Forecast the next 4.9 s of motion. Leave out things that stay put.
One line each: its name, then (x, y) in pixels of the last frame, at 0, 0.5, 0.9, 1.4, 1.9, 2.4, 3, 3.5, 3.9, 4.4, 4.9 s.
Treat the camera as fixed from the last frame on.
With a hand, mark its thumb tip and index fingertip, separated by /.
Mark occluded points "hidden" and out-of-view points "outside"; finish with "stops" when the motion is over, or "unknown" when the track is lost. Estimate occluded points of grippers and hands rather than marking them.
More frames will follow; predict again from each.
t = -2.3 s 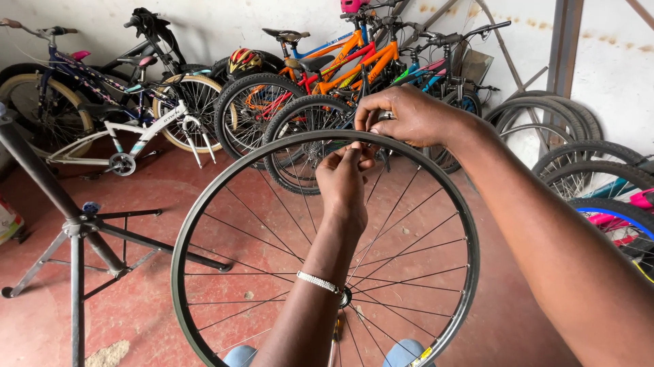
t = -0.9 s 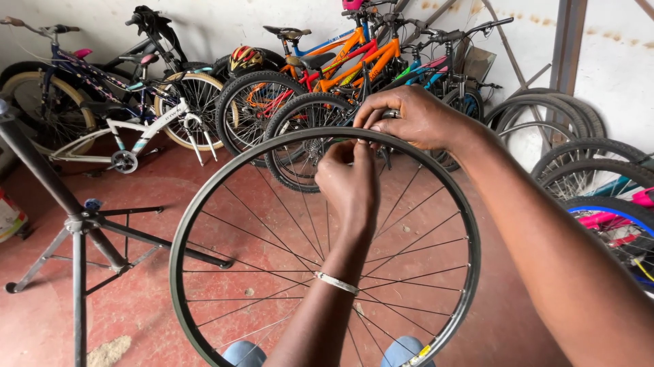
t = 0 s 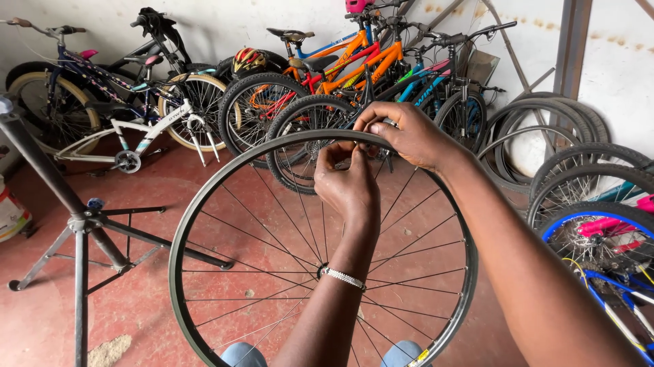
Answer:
left hand: (358, 149)/(353, 146) (317, 152)/(305, 142) (321, 147)/(332, 150) (323, 146)/(325, 146) (324, 145)/(322, 147) (318, 145)/(322, 142) (324, 147)/(319, 147) (319, 144)/(321, 142) (321, 146)/(320, 143) (318, 146)/(311, 143) (320, 146)/(321, 144)

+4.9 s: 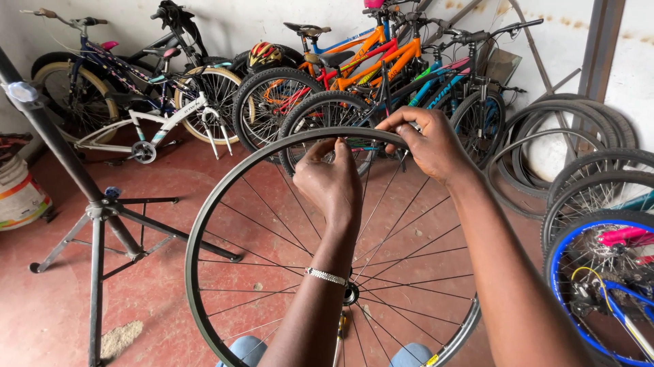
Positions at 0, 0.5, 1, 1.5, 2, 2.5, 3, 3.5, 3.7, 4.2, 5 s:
bicycle wheel without tire: (344, 282) (344, 281) (346, 282) (347, 284) (345, 282) (345, 285) (346, 286) (345, 286) (342, 286) (324, 284) (339, 293)
left hand: (341, 142)/(342, 140) (343, 143)/(342, 140) (343, 144)/(339, 142) (345, 143)/(346, 142) (345, 145)/(342, 142) (346, 147)/(333, 144) (347, 145)/(346, 141) (344, 161)/(341, 151) (287, 148)/(284, 139) (321, 122)/(328, 118) (383, 136)/(383, 130)
right hand: (398, 125)/(377, 128) (399, 125)/(379, 129) (399, 125)/(379, 129) (401, 125)/(381, 129) (399, 126)/(380, 129) (401, 125)/(381, 129) (402, 127)/(380, 130) (403, 128)/(381, 129) (403, 129)/(381, 132) (420, 135)/(403, 130) (429, 149)/(430, 150)

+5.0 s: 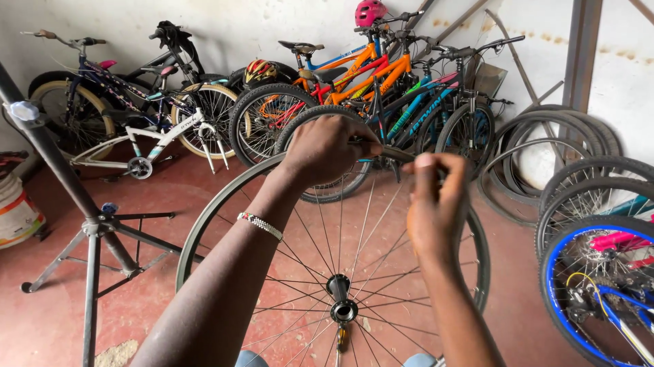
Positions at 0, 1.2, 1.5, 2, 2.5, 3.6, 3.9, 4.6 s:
small round metal spoke wrench: hidden (384, 174) (383, 175) (380, 179) (389, 175) (386, 174) (378, 180) (366, 177)
left hand: (380, 146)/(380, 141) (373, 145)/(372, 140) (375, 143)/(372, 141) (374, 145)/(369, 142) (369, 142)/(368, 140) stops
right hand: (423, 158)/(425, 159) (383, 176)/(390, 166) (381, 178)/(388, 171) (388, 175)/(383, 174) (400, 171)/(389, 167) (395, 173)/(388, 169) (379, 179)/(388, 172) (366, 175)/(375, 175)

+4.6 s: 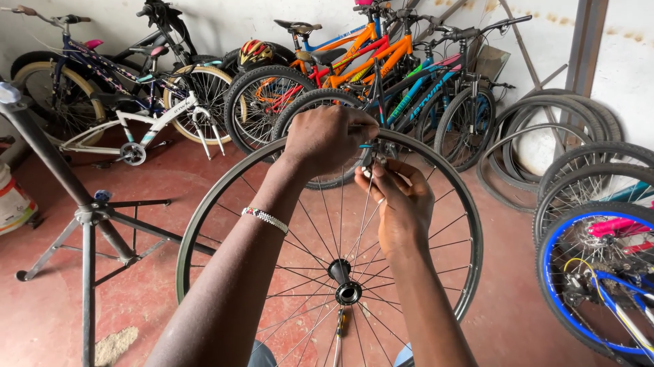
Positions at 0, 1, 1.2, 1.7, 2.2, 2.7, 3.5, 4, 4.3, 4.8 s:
small round metal spoke wrench: (373, 165) (371, 155) (373, 152) (367, 155) (368, 154) (369, 154) (371, 154) (370, 156) (364, 155) (370, 153)
left hand: (375, 131)/(373, 127) (383, 112)/(371, 123) (390, 128)/(384, 131) (382, 129)/(379, 128) (384, 130)/(379, 130) (386, 132)/(381, 131) (385, 129)/(382, 131) (379, 149)/(378, 131) (375, 145)/(378, 126) (377, 138)/(377, 128)
right hand: (374, 163)/(382, 163) (377, 156)/(387, 162) (380, 156)/(387, 159) (354, 158)/(378, 156) (349, 152)/(378, 155) (353, 149)/(379, 153) (361, 149)/(370, 155) (380, 152)/(364, 163) (348, 154)/(378, 151) (359, 150)/(370, 156)

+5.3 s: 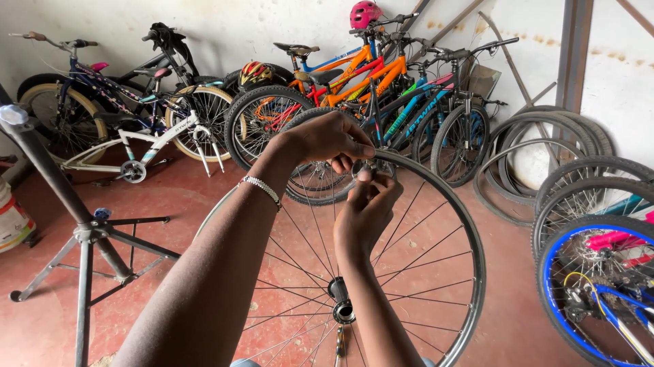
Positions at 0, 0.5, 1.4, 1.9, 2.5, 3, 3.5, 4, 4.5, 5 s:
right hand: (365, 173)/(372, 177) (361, 174)/(359, 180) (353, 171)/(376, 173) (349, 168)/(374, 170) (341, 176)/(378, 170) (364, 175)/(378, 168) (366, 167)/(366, 173) (342, 176)/(375, 170) (368, 173)/(375, 169) (366, 171)/(362, 174)

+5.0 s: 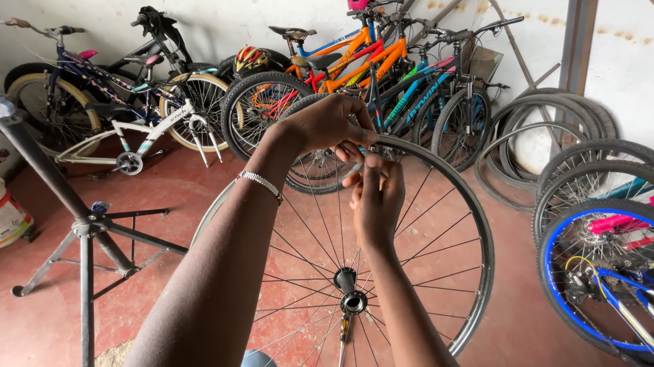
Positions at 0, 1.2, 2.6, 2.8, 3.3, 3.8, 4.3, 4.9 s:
right hand: (373, 157)/(368, 161) (395, 152)/(366, 162) (353, 164)/(382, 155) (356, 162)/(372, 158) (358, 160)/(368, 158) (376, 160)/(380, 157) (390, 151)/(374, 159) (368, 159)/(361, 164)

